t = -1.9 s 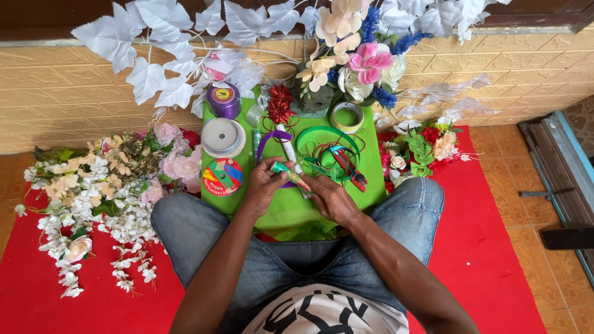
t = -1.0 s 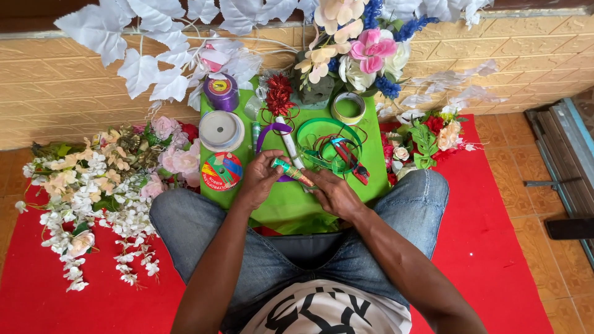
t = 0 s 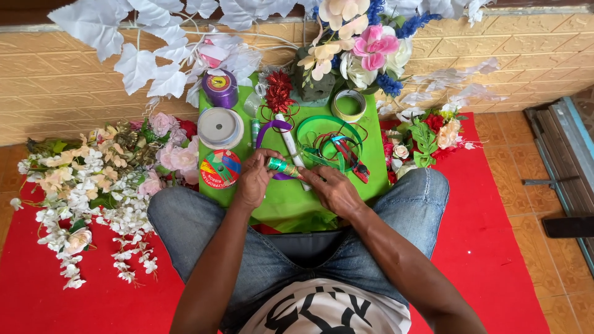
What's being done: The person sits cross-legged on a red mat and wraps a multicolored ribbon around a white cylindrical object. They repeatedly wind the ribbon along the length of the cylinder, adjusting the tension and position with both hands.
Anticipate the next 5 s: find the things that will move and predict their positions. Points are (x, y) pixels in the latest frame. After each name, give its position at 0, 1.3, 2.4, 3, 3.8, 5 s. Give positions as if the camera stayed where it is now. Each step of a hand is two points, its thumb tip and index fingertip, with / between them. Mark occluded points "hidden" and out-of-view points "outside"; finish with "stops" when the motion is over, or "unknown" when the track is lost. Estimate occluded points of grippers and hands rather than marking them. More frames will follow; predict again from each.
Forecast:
left hand: (258, 152)/(274, 153) (282, 169)/(283, 158) (281, 168)/(282, 152) (268, 158)/(277, 159) (289, 167)/(290, 156) (300, 176)/(291, 163)

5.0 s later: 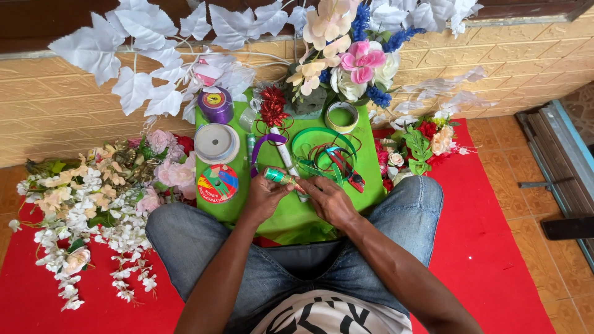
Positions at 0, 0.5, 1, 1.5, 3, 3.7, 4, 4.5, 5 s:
left hand: (295, 187)/(287, 174) (294, 185)/(285, 175) (288, 181)/(283, 173) (290, 184)/(284, 175) (298, 189)/(295, 180) (285, 181)/(283, 174) (279, 179)/(277, 173) stops
right hand: (310, 194)/(299, 183) (309, 194)/(298, 182) (302, 194)/(298, 177) (302, 194)/(301, 180) (309, 190)/(311, 194) (327, 173)/(324, 168) (326, 178)/(323, 178) (326, 179)/(324, 183) (328, 178)/(325, 182)

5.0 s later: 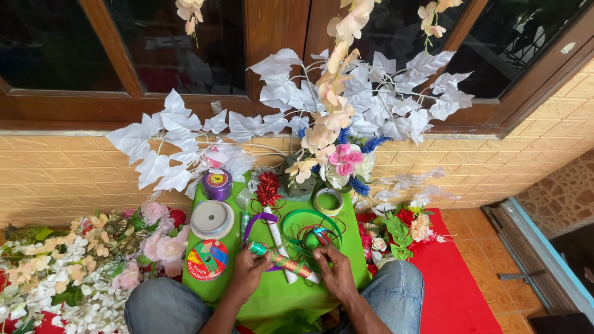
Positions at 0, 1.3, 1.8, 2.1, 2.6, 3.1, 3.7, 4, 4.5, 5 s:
white tube wrapped in green, gold and red ribbon: (285, 263) (286, 262) (286, 262) (287, 246) (285, 234) (285, 245) (286, 260) (288, 263) (292, 269) (294, 274)
left hand: (271, 255)/(270, 253) (275, 253)/(273, 252) (274, 254)/(272, 252) (276, 240)/(272, 233) (279, 231)/(276, 223) (283, 244)/(280, 234) (286, 259)/(284, 250) (288, 260)/(285, 252) (289, 263)/(284, 258) (288, 262)/(287, 254)
right hand: (317, 253)/(314, 258) (322, 249)/(317, 253) (322, 249)/(317, 253) (319, 239)/(317, 240) (300, 247)/(299, 231) (295, 256)/(293, 243) (294, 267)/(294, 262) (291, 270)/(295, 270) (295, 267)/(298, 268) (298, 268)/(299, 270)

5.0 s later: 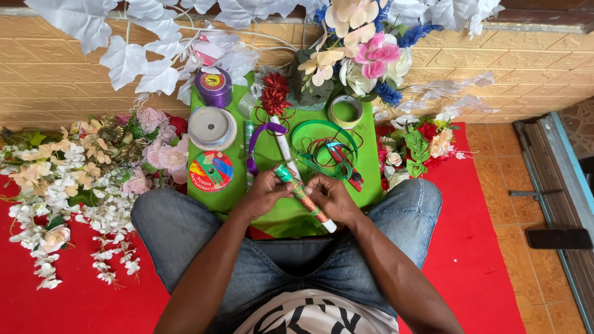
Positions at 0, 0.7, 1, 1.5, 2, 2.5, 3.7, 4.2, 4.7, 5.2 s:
white tube wrapped in green, gold and red ribbon: (303, 197) (297, 186) (289, 174) stops
left hand: (296, 184)/(296, 175) (294, 184)/(288, 163) (284, 174)/(274, 155) (286, 174)/(273, 154) (287, 173)/(272, 152) (284, 172)/(272, 153) (291, 182)/(275, 149) (292, 182)/(276, 149) (291, 180)/(274, 149) (292, 179)/(278, 153)
right hand: (308, 192)/(308, 193) (310, 184)/(308, 174) (305, 190)/(305, 171) (306, 191)/(303, 173) (306, 191)/(303, 175) (304, 190)/(301, 174) (303, 194)/(297, 171) (301, 194)/(295, 170) (304, 191)/(300, 170) (306, 190)/(303, 173)

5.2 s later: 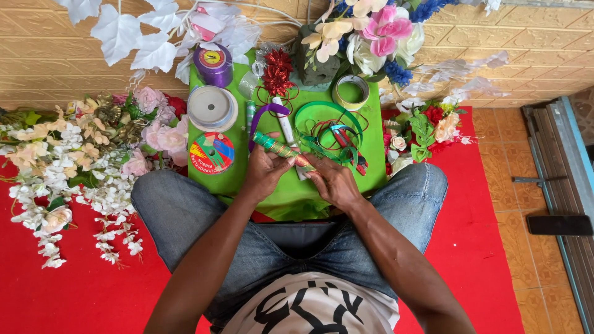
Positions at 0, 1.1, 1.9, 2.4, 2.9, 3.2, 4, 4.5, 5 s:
left hand: (295, 162)/(280, 134) (293, 162)/(282, 137) (294, 162)/(283, 138) (294, 163)/(285, 138) (299, 168)/(292, 146) (300, 175)/(292, 147) (294, 166)/(288, 153) (292, 159)/(285, 147) (298, 165)/(290, 154)

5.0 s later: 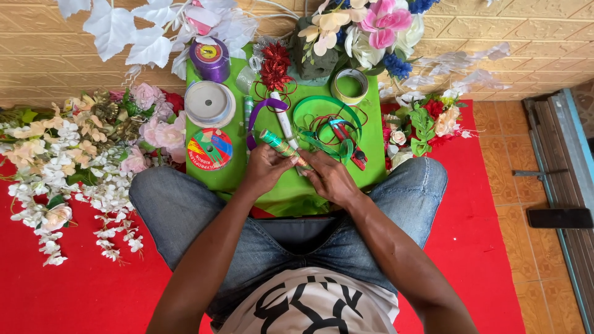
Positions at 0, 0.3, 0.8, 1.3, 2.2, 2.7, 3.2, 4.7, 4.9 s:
white tube wrapped in green, gold and red ribbon: (292, 156) (292, 155) (290, 154) (290, 152) (294, 160) (296, 163) (298, 166) (290, 158) (293, 163)
left hand: (297, 160)/(289, 149) (294, 158)/(292, 150) (289, 154)/(286, 153) (291, 153)/(288, 151) (295, 158)/(295, 158) (296, 158)/(294, 158) (297, 161)/(295, 160) (288, 150)/(283, 152) (292, 156)/(287, 157)
right hand: (306, 171)/(299, 153) (308, 170)/(299, 153) (306, 168)/(303, 152) (303, 171)/(306, 171) (311, 162)/(312, 165) (310, 165)/(313, 168) (309, 166)/(312, 169) (307, 167)/(304, 151) (309, 166)/(304, 151)

